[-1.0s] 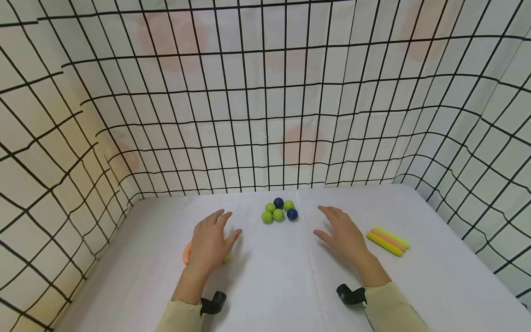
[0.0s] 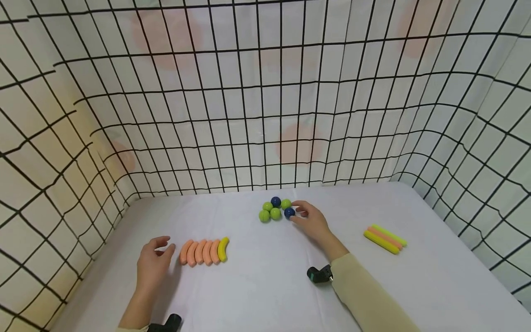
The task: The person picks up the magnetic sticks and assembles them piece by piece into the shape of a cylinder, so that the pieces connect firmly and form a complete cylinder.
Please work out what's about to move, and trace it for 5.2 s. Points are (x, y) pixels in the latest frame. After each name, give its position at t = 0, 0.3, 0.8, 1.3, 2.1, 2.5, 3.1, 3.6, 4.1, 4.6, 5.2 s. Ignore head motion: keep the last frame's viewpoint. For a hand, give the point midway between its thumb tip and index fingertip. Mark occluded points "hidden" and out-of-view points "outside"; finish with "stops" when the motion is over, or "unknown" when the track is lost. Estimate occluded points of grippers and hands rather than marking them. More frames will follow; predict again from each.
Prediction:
dark blue magnetic ball: (290, 213) (289, 213) (289, 213) (290, 214) (291, 215) (293, 218) (294, 225) (293, 230) (288, 234) (283, 238) (284, 236)
curved pink magnetic stick: (184, 252) (184, 252) (184, 250) (182, 250) (179, 249) (178, 241) (227, 228) (258, 234) (267, 242) stops
left hand: (176, 242) (177, 245) (185, 249) (183, 250) (184, 248) (185, 240) (231, 227) (263, 232) (270, 242) stops
right hand: (295, 209) (293, 210) (293, 211) (293, 212) (295, 213) (296, 216) (297, 223) (295, 227) (290, 233) stops

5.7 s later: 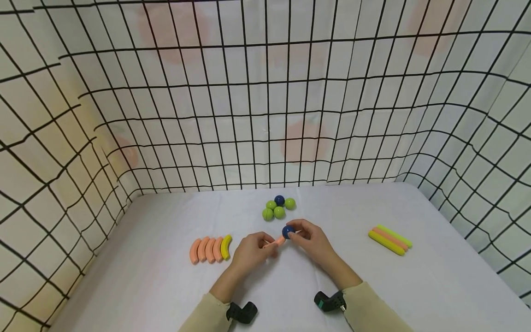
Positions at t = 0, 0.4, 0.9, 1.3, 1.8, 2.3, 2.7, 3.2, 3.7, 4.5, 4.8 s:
dark blue magnetic ball: (288, 231) (287, 231) (286, 236) (285, 240) (281, 243) (281, 243) (277, 238) (274, 233) (272, 233) (278, 236) (279, 237)
curved pink magnetic stick: (276, 243) (278, 244) (269, 234) (268, 232) (270, 229) (280, 233) (283, 230) (285, 226) (288, 225) (293, 228) (294, 227)
left hand: (281, 244) (283, 244) (278, 236) (277, 236) (275, 233) (283, 237) (280, 233) (277, 228) (275, 229) (279, 234) (280, 236)

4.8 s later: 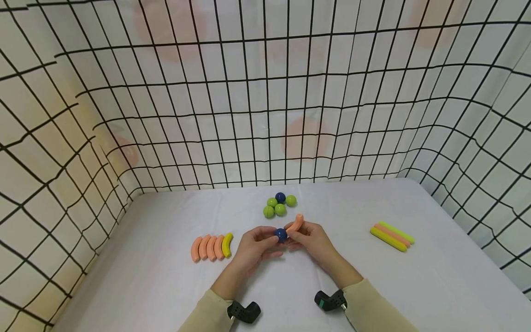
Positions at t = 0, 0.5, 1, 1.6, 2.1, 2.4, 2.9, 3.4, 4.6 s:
curved pink magnetic stick: (196, 249) (196, 249) (196, 249) (196, 249) (196, 249) (195, 249) (194, 249) (189, 244) (260, 230)
left hand: (281, 234) (279, 231) (256, 223) (202, 233) (200, 239) (200, 241) (200, 244) (196, 235) (264, 225)

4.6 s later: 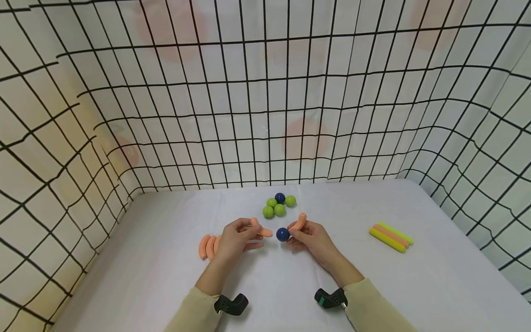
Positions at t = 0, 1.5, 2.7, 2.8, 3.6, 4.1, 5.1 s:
dark blue magnetic ball: (283, 234) (285, 238) (296, 240) (296, 240) (297, 239) (298, 239) (302, 236)
curved pink magnetic stick: (300, 223) (293, 220) (289, 225) stops
curved pink magnetic stick: (260, 230) (268, 234) (282, 249) (283, 250) (286, 251) stops
left hand: (263, 225) (273, 231) (279, 246) (279, 247) (281, 250) (280, 250) (267, 213)

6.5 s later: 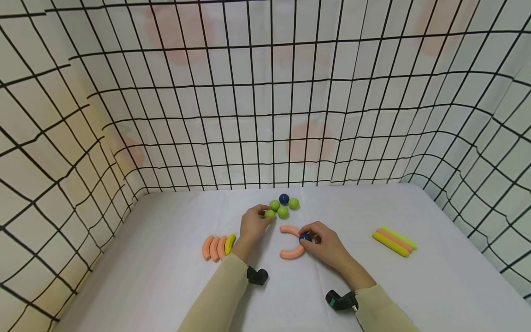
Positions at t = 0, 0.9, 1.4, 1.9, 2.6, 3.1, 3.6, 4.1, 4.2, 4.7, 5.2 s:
dark blue magnetic ball: (305, 239) (310, 238) (310, 239) (308, 239) (308, 239) (310, 241) (313, 241) (321, 238) stops
curved pink magnetic stick: (290, 229) (293, 233) (293, 236) (294, 237) (294, 236) (295, 236) (297, 235) (303, 235) stops
curved pink magnetic stick: (293, 254) (297, 257) (300, 262) (300, 264) (300, 263) (299, 262) (303, 261) (310, 260) stops
green magnetic ball: (270, 215) (272, 231) (275, 237) (277, 239) (278, 239) (277, 239) (281, 240) (287, 237) stops
left hand: (275, 213) (279, 229) (281, 236) (282, 239) (283, 238) (282, 239) (279, 232) (270, 214) (270, 210) (277, 199) (278, 204)
right hand: (304, 237) (305, 238) (301, 235) (298, 237) (299, 236) (300, 237) (308, 242) (314, 238) stops

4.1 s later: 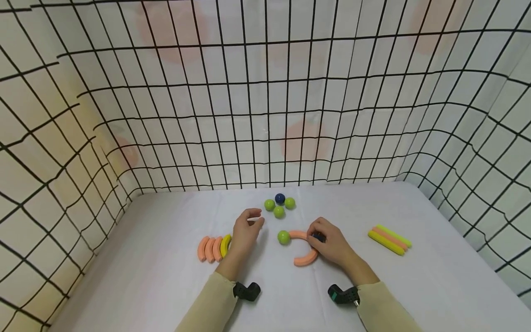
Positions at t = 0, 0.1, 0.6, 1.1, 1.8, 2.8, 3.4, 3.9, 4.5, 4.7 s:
dark blue magnetic ball: (318, 238) (318, 237) (318, 237) (318, 237) (317, 238) (314, 239) (309, 237) stops
curved pink magnetic stick: (307, 260) (307, 260) (307, 260) (307, 260) (307, 260) (305, 258) (298, 253) (294, 252) stops
green magnetic ball: (284, 237) (284, 238) (284, 237) (284, 238) (284, 238) (282, 236) (278, 230) stops
green magnetic ball: (270, 205) (270, 205) (270, 205) (270, 205) (266, 207) (265, 223) (274, 245) stops
left hand: (266, 214) (266, 210) (273, 198) (274, 203) (273, 205) (272, 219) (280, 243) (279, 248) stops
right hand: (311, 237) (311, 237) (310, 236) (310, 237) (310, 237) (310, 239) (306, 236) (303, 235) (295, 252) (295, 252)

